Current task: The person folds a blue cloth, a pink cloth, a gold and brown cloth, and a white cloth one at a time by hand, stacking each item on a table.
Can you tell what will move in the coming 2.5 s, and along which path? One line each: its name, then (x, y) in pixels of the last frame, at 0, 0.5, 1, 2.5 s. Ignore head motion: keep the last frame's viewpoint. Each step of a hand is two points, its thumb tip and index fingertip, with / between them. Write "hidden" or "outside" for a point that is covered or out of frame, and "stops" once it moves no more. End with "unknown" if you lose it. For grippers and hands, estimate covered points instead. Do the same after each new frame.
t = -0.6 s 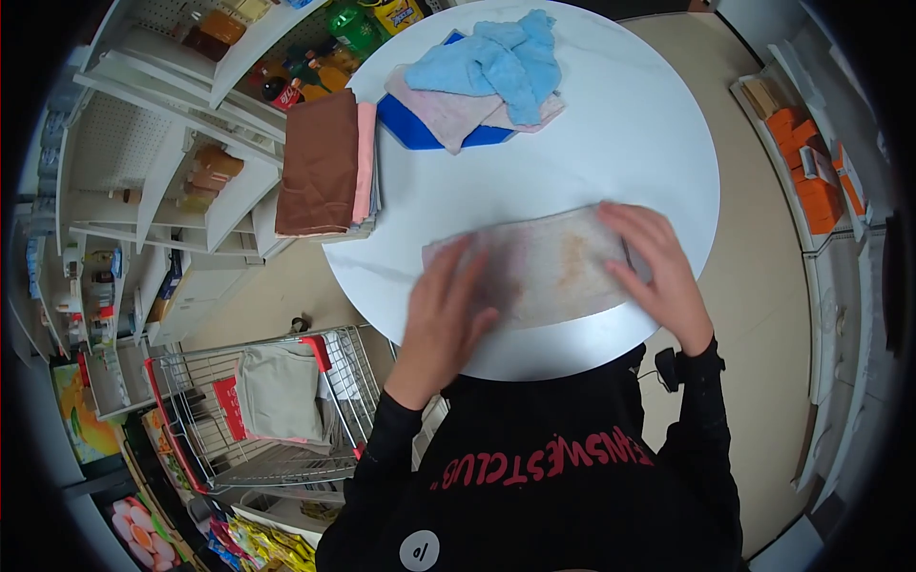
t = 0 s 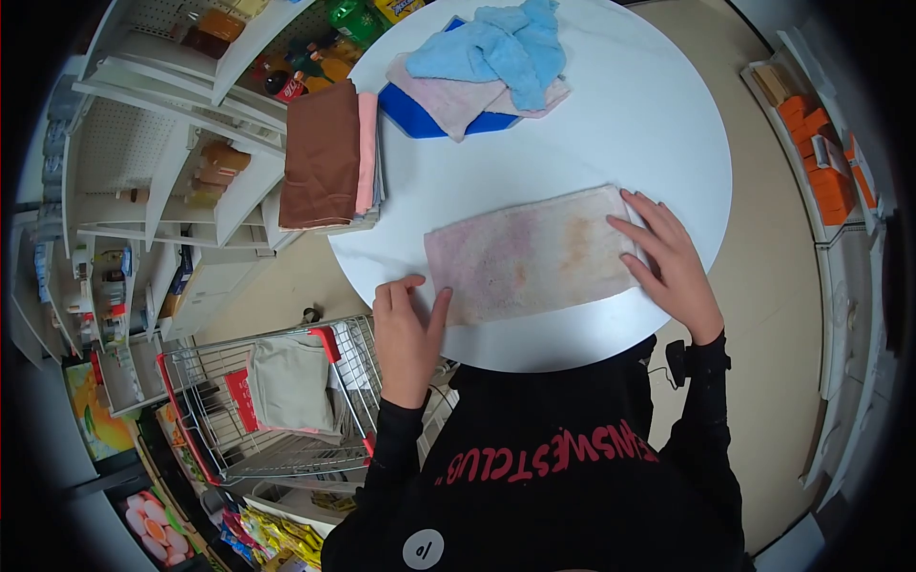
stained white cloth: (530, 257) (508, 246) (511, 242) (529, 252)
left hand: (443, 297)/(419, 282) (426, 268)/(407, 256) (452, 253)/(430, 221) (482, 303)/(509, 272)
right hand: (629, 259)/(613, 223) (635, 258)/(617, 233) (638, 265)/(620, 256) (609, 254)/(589, 236)

